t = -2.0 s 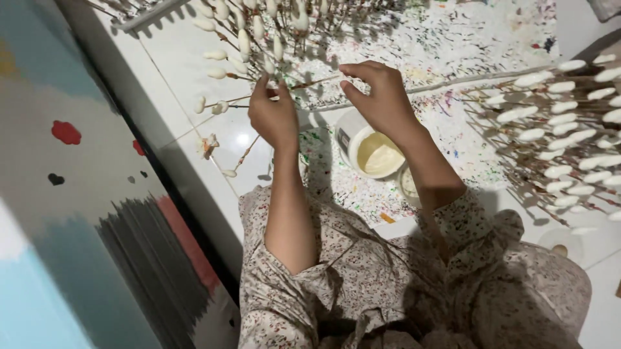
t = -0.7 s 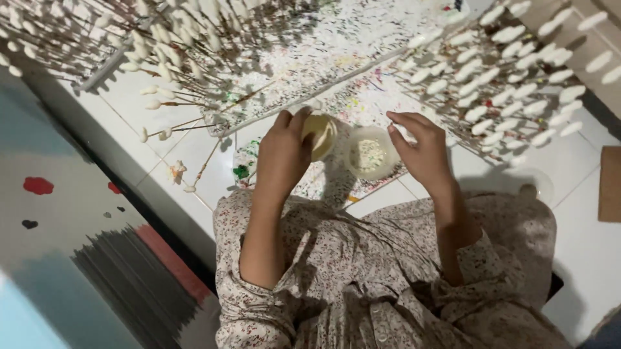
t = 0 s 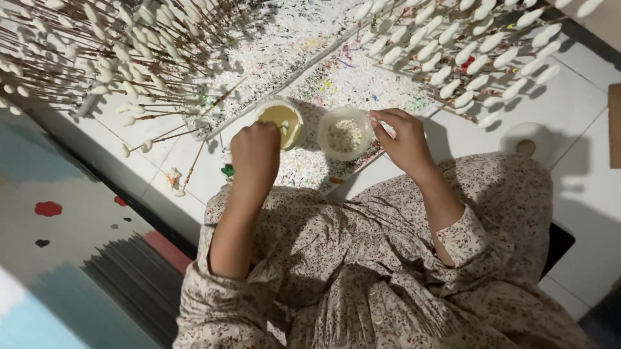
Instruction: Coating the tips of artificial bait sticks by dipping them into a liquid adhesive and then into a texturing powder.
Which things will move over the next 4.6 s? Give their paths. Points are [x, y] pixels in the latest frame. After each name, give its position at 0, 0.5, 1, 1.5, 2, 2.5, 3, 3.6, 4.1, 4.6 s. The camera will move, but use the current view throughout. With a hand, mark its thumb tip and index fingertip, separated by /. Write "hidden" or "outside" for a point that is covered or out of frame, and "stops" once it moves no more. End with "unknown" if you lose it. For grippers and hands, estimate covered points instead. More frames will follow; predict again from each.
bait stick with white tip: [281, 129] [279, 130] [276, 130] [272, 131] [273, 142] [278, 125] [275, 133] [270, 144] [273, 142] [259, 142]
left hand: [262, 142]/[268, 139] [274, 127]/[277, 130] [277, 127]/[278, 133] [256, 146]/[259, 149] [260, 169]/[259, 159] [263, 143]/[267, 137] [279, 124]/[279, 129] [261, 169]/[259, 162] [266, 171]/[265, 159] [253, 175]/[250, 161]
right hand: [375, 124]/[369, 115] [372, 124]/[367, 116] [369, 126]/[364, 116] [369, 125]/[365, 117] [368, 128]/[362, 118] [367, 127]/[363, 119] [366, 127]/[361, 119] stops

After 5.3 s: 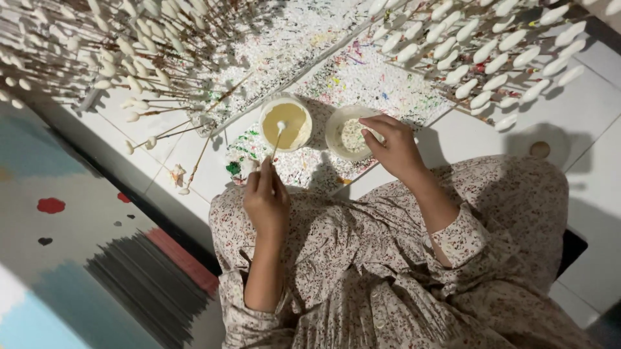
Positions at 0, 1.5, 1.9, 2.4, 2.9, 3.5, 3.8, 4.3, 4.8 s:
bait stick with white tip: [278, 140] [281, 140] [283, 137] [288, 145] [282, 175] hidden hidden hidden hidden
left hand: [271, 169]/[270, 158] [264, 168]/[265, 160] [264, 166]/[266, 159] [269, 172]/[264, 164] [270, 178]/[275, 180] [280, 128]/[282, 135] [282, 123]/[284, 130] [278, 124]/[281, 128] [274, 131]/[281, 137]
right hand: [366, 132]/[361, 123] [370, 130]/[364, 122] [370, 129]/[364, 120] [379, 134]/[374, 124] [380, 139]/[375, 129] stops

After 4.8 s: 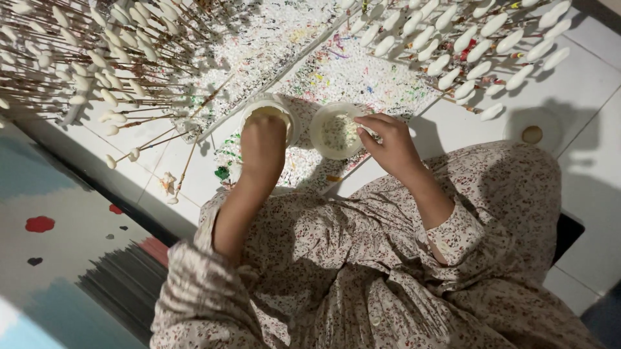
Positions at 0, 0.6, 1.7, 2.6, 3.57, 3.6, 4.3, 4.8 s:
bait stick with white tip: hidden [245, 143] [251, 147] [254, 143] [264, 141] [267, 140] [270, 144] [293, 168]
left hand: [260, 130]/[267, 136] [238, 178]/[234, 165] [248, 178]/[244, 165] [249, 174]/[246, 162] [248, 171]/[249, 161] [248, 171]/[249, 161] [245, 173]/[247, 160] [272, 179]/[275, 182]

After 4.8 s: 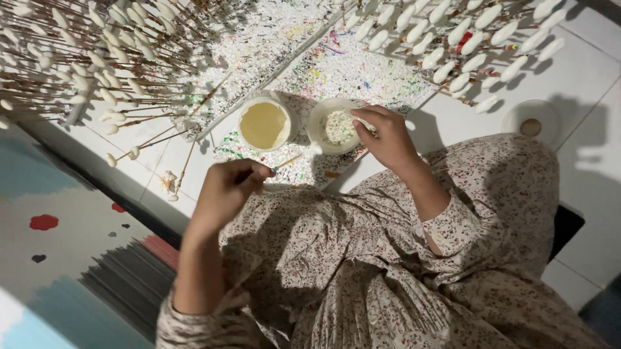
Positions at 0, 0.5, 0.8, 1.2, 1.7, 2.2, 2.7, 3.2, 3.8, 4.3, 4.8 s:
bait stick with white tip: [287, 162] hidden hidden hidden [330, 144] [326, 144] hidden hidden hidden hidden hidden
left hand: [266, 173]/[269, 176] [298, 116]/[292, 128] [347, 120]/[351, 131] [359, 114]/[356, 125] [302, 169]/[305, 162] [293, 161]/[298, 160] [357, 125]/[357, 132] [346, 121]/[354, 126] [346, 120]/[343, 121] [352, 115]/[349, 117] [344, 119]/[341, 120]
right hand: [357, 123]/[351, 114] [376, 117]/[375, 111] [373, 114]/[370, 107] [374, 114]/[369, 105] [372, 115]/[367, 107] [372, 115]/[367, 106] [377, 113]/[374, 107] [378, 114]/[374, 106] stops

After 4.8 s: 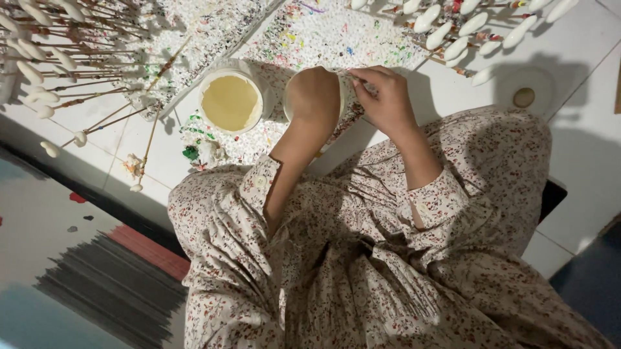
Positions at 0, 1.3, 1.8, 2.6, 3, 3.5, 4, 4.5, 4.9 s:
bait stick with white tip: hidden [304, 101] [302, 103] [300, 105] [303, 106] [304, 108] [322, 114] [330, 157] [333, 158]
left hand: [319, 92]/[317, 94] [292, 123]/[292, 116] [291, 127]/[291, 119] [290, 125]/[290, 115] [294, 128]/[295, 121] [292, 133]/[295, 127] [301, 132]/[305, 122] [324, 151]/[327, 146] [325, 152]/[329, 147]
right hand: [357, 87]/[350, 72] [351, 95]/[346, 87] [353, 94]/[347, 86] [355, 93]/[348, 85] [355, 93]/[348, 85] [356, 94]/[349, 83] [359, 91]/[352, 81] stops

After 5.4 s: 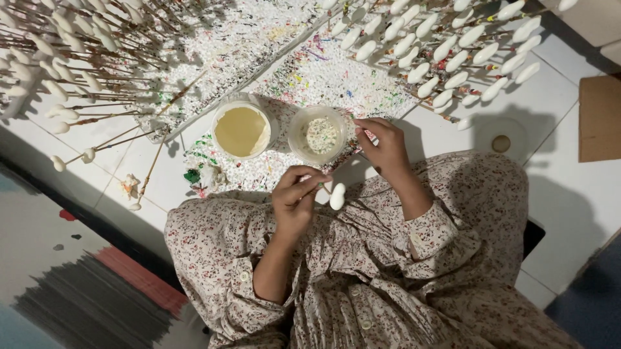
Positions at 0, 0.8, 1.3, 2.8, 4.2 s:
bait stick with white tip: [332, 191] [309, 151] [307, 158] [381, 77] [366, 51]
left hand: [322, 182]/[327, 178] [284, 170]/[294, 158] [321, 173]/[317, 163] [323, 127]/[329, 117] [314, 126]/[319, 116]
right hand: [360, 131]/[354, 123] [359, 130]/[354, 121] [343, 161]/[339, 149] [366, 69]/[364, 71] [364, 64]/[363, 71]

